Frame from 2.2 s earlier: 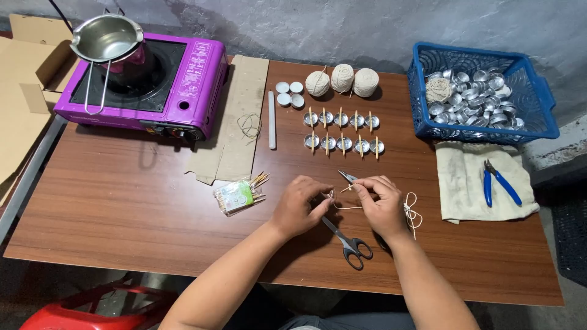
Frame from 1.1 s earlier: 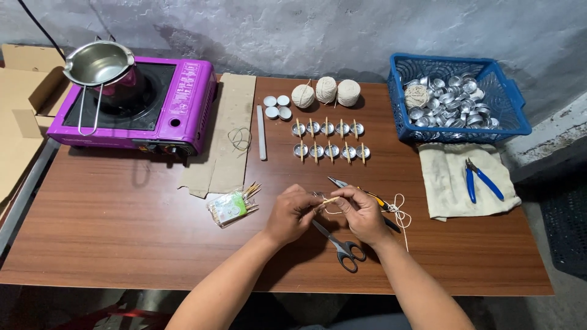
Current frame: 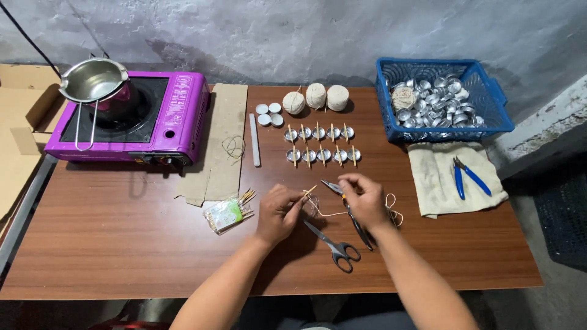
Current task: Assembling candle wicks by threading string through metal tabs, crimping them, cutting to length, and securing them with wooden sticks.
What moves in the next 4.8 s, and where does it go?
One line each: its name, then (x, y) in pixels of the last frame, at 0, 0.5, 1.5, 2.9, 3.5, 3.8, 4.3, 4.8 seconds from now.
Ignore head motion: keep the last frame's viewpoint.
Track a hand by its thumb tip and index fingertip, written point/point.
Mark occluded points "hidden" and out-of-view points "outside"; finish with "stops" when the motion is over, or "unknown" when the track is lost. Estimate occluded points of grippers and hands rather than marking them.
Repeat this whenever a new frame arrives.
wooden toothpick pair wick holder: (309, 192) (311, 194) (310, 193) (281, 174) (287, 173) (297, 181) stops
left hand: (305, 198)/(307, 197) (306, 201)/(308, 202) (306, 201)/(307, 199) (284, 181)/(285, 181) (288, 180)/(289, 180) (296, 192)/(294, 188) (297, 187)/(292, 188) (302, 194)/(292, 190)
right hand: (342, 184)/(338, 181) (440, 103)/(437, 95) (426, 124)/(421, 115) (301, 188)/(296, 184) (312, 213)/(310, 208) (318, 214)/(318, 211) stops

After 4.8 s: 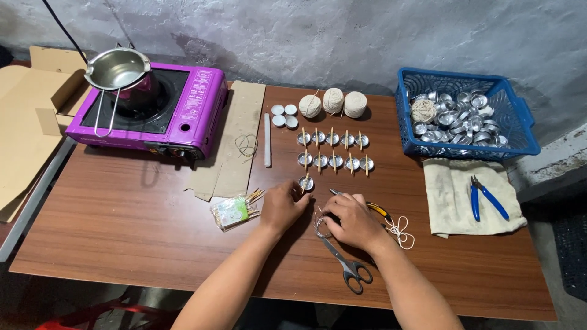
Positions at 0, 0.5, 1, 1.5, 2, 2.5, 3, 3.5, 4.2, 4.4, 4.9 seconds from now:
left hand: (311, 198)/(301, 193) (311, 197)/(300, 188) (311, 200)/(300, 193) (264, 201)/(262, 196) (272, 198)/(270, 192) (259, 197)/(259, 196) (262, 194)/(262, 193) (270, 180)/(279, 170) (296, 198)/(289, 183) (293, 198)/(287, 183) (293, 194)/(283, 180)
right hand: (324, 221)/(323, 216) (324, 218)/(323, 213) (322, 220)/(322, 214) (331, 208)/(329, 205) (344, 200)/(343, 195) (342, 200)/(340, 196) (340, 201)/(338, 197) (340, 198)/(338, 196) (325, 208)/(323, 203) (315, 214)/(314, 208) (304, 219)/(304, 206)

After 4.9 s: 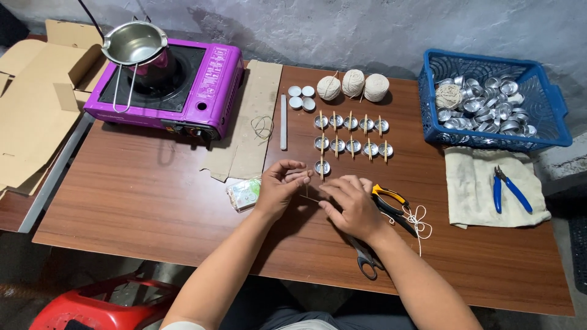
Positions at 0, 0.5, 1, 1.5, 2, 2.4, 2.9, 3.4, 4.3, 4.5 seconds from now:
wooden toothpick pair wick holder: (307, 191) (312, 192) (317, 194) (316, 192) (311, 188) (309, 197) (322, 202) (326, 201) (325, 206) (324, 199)
coil of thin wire: (341, 212) (341, 212) (341, 212) (340, 213) (342, 205) (336, 200) stops
left hand: (310, 178)/(300, 164) (326, 194)/(322, 175) (319, 199)/(322, 194) (319, 195)/(320, 189) (314, 184)/(319, 184) (307, 191)/(311, 183) (323, 197)/(326, 203) (326, 200)/(326, 204) (323, 193)/(323, 204) (320, 189)/(320, 201)
right hand: (320, 203)/(321, 190) (325, 200)/(326, 201) (353, 183)/(351, 179) (346, 207)/(345, 196) (352, 200)/(350, 197) (348, 198)/(347, 192) (339, 206)/(341, 173) (344, 191)/(339, 191) (346, 186)/(341, 195) (349, 187)/(340, 183)

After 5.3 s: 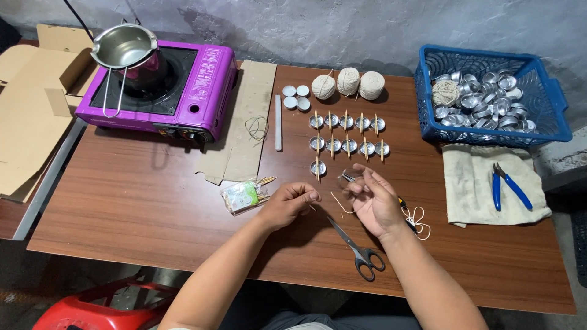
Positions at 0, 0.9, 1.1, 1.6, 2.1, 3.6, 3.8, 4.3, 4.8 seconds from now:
wooden toothpick pair wick holder: (310, 204) (306, 200) (307, 200) (310, 184) (315, 185) (326, 200) stops
coil of thin wire: (353, 183) (407, 176) (407, 179) (405, 186) stops
left hand: (319, 194)/(315, 202) (300, 184)/(307, 184) (301, 185)/(308, 186) (308, 188)/(322, 184) (315, 191)/(319, 190) (325, 207)/(326, 203) (325, 206)/(323, 196) (326, 205)/(321, 197) (323, 203)/(325, 200)
right hand: (366, 173)/(355, 167) (414, 163)/(409, 162) (412, 168)/(412, 168) (346, 188)/(344, 187) (336, 201)/(341, 200) (334, 196)/(327, 192) (334, 197)/(325, 190) (333, 201)/(323, 197) (334, 198)/(327, 195)

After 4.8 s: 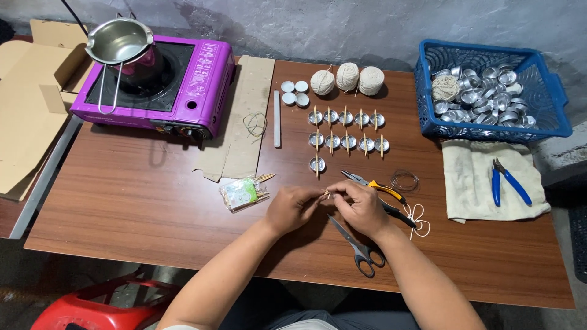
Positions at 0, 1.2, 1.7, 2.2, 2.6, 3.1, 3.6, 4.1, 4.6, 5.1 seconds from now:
right hand: (333, 195)/(327, 191) (336, 191)/(330, 188) (332, 192)/(328, 194) (334, 193)/(333, 172) (332, 191)/(331, 189) (330, 196)/(339, 176) (331, 191)/(327, 193) (331, 192)/(328, 193) (336, 189)/(331, 183) (333, 196)/(332, 197)

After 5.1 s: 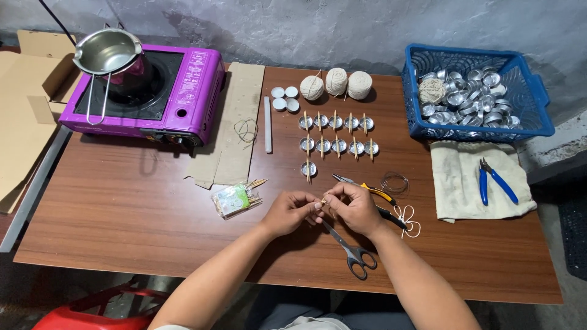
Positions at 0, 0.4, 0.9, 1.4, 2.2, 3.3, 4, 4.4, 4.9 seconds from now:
wooden toothpick pair wick holder: (322, 202) (323, 203) (323, 200) (321, 195) (317, 192) (314, 189) (316, 193) stops
black-handled scissors: (350, 251) (350, 251) (350, 251) (350, 252) (355, 251) (335, 235) (333, 239) stops
left hand: (322, 204)/(325, 204) (322, 206)/(326, 208) (322, 206)/(323, 208) (317, 204)/(317, 210) (314, 201)/(314, 208) (310, 200)/(310, 206) (311, 204)/(311, 207) stops
right hand: (325, 200)/(324, 201) (323, 198)/(324, 201) (326, 195)/(325, 198) (362, 262)/(352, 238) (365, 267)/(362, 254) (345, 250)/(321, 249) (340, 253)/(320, 254) (338, 252)/(318, 254) (330, 250)/(316, 252)

